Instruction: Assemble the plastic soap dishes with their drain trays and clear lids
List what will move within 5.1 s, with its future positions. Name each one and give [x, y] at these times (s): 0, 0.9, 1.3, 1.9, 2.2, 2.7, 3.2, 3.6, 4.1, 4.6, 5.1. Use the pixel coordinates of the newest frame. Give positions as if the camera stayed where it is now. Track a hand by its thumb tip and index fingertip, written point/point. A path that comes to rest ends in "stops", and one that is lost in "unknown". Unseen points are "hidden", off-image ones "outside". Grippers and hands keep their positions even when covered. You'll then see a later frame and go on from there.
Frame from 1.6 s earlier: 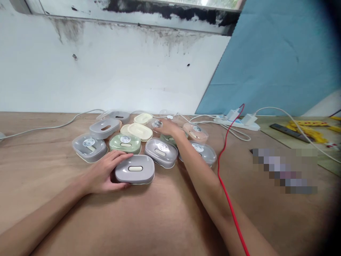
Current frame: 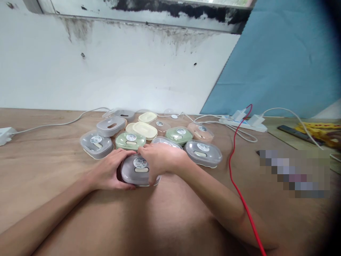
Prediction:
gray soap dish with cream tray: [139, 172] [138, 172] [137, 172] [130, 173] [124, 173] [118, 171] [123, 168] [118, 167] stops
clear lid with sticker: [140, 166] [139, 166] [137, 166] [131, 166] [124, 166] [118, 165] [122, 162] [117, 161] stops
gray slotted soap dish: [111, 126] [111, 126] [111, 126] [111, 126] [111, 126] [111, 126] [111, 126] [111, 126] [111, 126] [110, 126] [94, 114]
cream drain tray: [145, 129] [145, 129] [145, 129] [145, 129] [145, 129] [145, 129] [145, 129] [145, 129] [144, 129] [143, 128] [143, 154]
left hand: [133, 187]/[138, 154] [133, 187]/[137, 153] [131, 180]/[136, 152] [129, 180]/[138, 152] [126, 171]/[128, 162] [107, 158]/[116, 161] [120, 152]/[120, 156] [121, 152]/[125, 157] [103, 135]/[105, 129] [107, 135]/[101, 129] [91, 128]/[84, 121]
right hand: [154, 183]/[144, 161] [152, 183]/[141, 162] [152, 183]/[140, 160] [135, 187]/[132, 166] [122, 180]/[120, 158] [118, 186]/[123, 153] [104, 180]/[121, 155] [151, 136]/[150, 131] [148, 140]/[149, 133] [149, 131]/[152, 130] [162, 153]/[165, 149]

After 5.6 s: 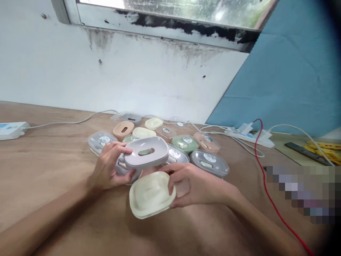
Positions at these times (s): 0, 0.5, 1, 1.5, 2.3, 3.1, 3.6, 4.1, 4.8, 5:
gray slotted soap dish: [146, 152] [161, 186] [161, 188] [159, 189] [158, 189] [160, 185] [161, 185] [163, 186] [164, 188] [163, 189]
cream drain tray: [152, 194] [160, 201] [162, 201] [160, 204] [160, 204] [163, 200] [164, 199] [167, 185] stops
left hand: [131, 165]/[132, 152] [141, 196]/[149, 182] [147, 206]/[151, 178] [147, 206]/[150, 180] [147, 205]/[151, 183] [148, 200]/[153, 189] [149, 201]/[153, 189] [148, 200]/[154, 190] [148, 198]/[158, 168] [145, 201]/[159, 169]
right hand: [167, 206]/[170, 197] [175, 207]/[173, 171] [170, 215]/[164, 170] [166, 217]/[160, 172] [165, 211]/[156, 180] [167, 204]/[155, 185] [168, 203]/[159, 185] [166, 210]/[159, 178] [167, 215]/[159, 174] [165, 217]/[159, 174]

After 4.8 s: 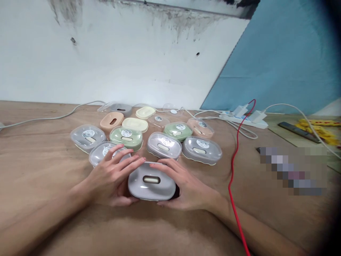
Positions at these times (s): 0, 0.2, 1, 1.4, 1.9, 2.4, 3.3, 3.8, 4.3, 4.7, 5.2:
gray slotted soap dish: [152, 181] [151, 182] [147, 186] [147, 186] [148, 185] [147, 186] [146, 188] [151, 178] [150, 175] [153, 176] [155, 176]
cream drain tray: [152, 181] [151, 181] [147, 184] [147, 185] [147, 186] [147, 186] [146, 186] [151, 176] [150, 173] [153, 174] [155, 174]
clear lid with sticker: [106, 107] [106, 107] [106, 107] [106, 107] [106, 107] [106, 107] [106, 107] [106, 107] [106, 107] [107, 106] [119, 122]
left hand: [138, 191]/[146, 160] [136, 194]/[147, 161] [132, 200]/[145, 166] [134, 204]/[146, 165] [132, 203]/[147, 164] [133, 202]/[148, 164] [137, 205]/[149, 171] [140, 195]/[146, 162] [131, 149]/[131, 147] [112, 107]/[107, 103] unknown
right hand: [158, 205]/[149, 166] [157, 207]/[148, 166] [156, 213]/[149, 164] [156, 214]/[149, 166] [157, 213]/[149, 165] [156, 212]/[147, 165] [153, 215]/[142, 175] [157, 195]/[151, 161] [155, 195]/[150, 167] [164, 178]/[161, 160] [169, 170]/[170, 148]

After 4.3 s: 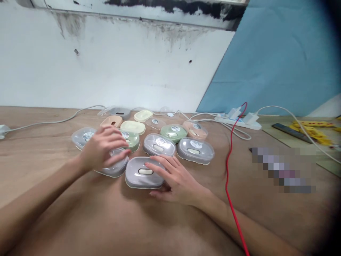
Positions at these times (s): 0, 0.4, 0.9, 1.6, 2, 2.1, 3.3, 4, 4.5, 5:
clear lid with sticker: [106, 111] [107, 110] [117, 124] [150, 167] [150, 168] [149, 168] [148, 173] stops
left hand: [127, 149]/[127, 148] [111, 111]/[107, 107] unknown
right hand: [149, 192]/[145, 165] [157, 176]/[155, 159] [162, 168]/[162, 147] [152, 192]/[153, 154] [154, 197]/[152, 161] [154, 193]/[152, 161] [155, 199]/[149, 165] [155, 200]/[149, 164] [154, 199]/[147, 164] [153, 198]/[150, 158]

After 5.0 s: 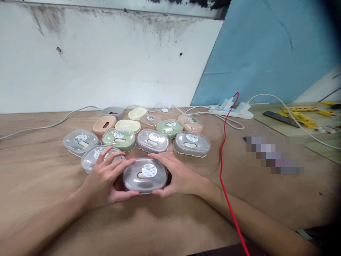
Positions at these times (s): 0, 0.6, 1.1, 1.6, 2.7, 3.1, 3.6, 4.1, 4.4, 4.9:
gray slotted soap dish: [145, 177] [145, 172] [144, 169] stops
clear lid with sticker: [147, 172] [146, 167] [146, 164] stops
left hand: [136, 188]/[136, 161] [134, 179]/[136, 160] [132, 176]/[136, 157] [132, 174]/[135, 156] [134, 157]/[130, 159] [136, 152]/[127, 153] [111, 125]/[106, 122] [115, 128]/[105, 127] [114, 130]/[104, 130] [114, 132]/[102, 132]
right hand: [153, 196]/[147, 156] [152, 188]/[148, 156] [153, 185]/[149, 157] [157, 174]/[152, 152] [149, 123]/[153, 118] [148, 121]/[154, 115] [151, 119]/[155, 112] [146, 122]/[148, 112] [134, 131]/[131, 118] [134, 134]/[131, 122]

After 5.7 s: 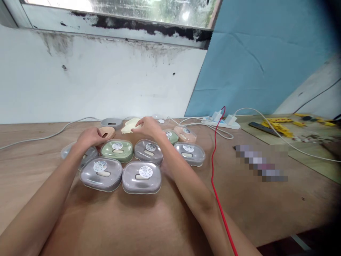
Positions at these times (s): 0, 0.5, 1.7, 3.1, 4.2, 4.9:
peach slotted soap dish: [107, 133] [109, 111] [145, 181] [112, 167] [137, 186] [138, 186]
cream drain tray: [132, 126] [205, 15] [160, 148] [155, 158] [144, 202] [142, 202]
left hand: [110, 141]/[102, 139] [108, 117]/[99, 119] [140, 199]/[143, 177] [89, 179]/[110, 163] [130, 201]/[134, 179] [134, 204]/[138, 173]
right hand: [133, 130]/[136, 128] [221, 45]/[197, 44] [181, 148]/[174, 152] [176, 152]/[174, 158] [154, 206]/[141, 164] [149, 207]/[141, 168]

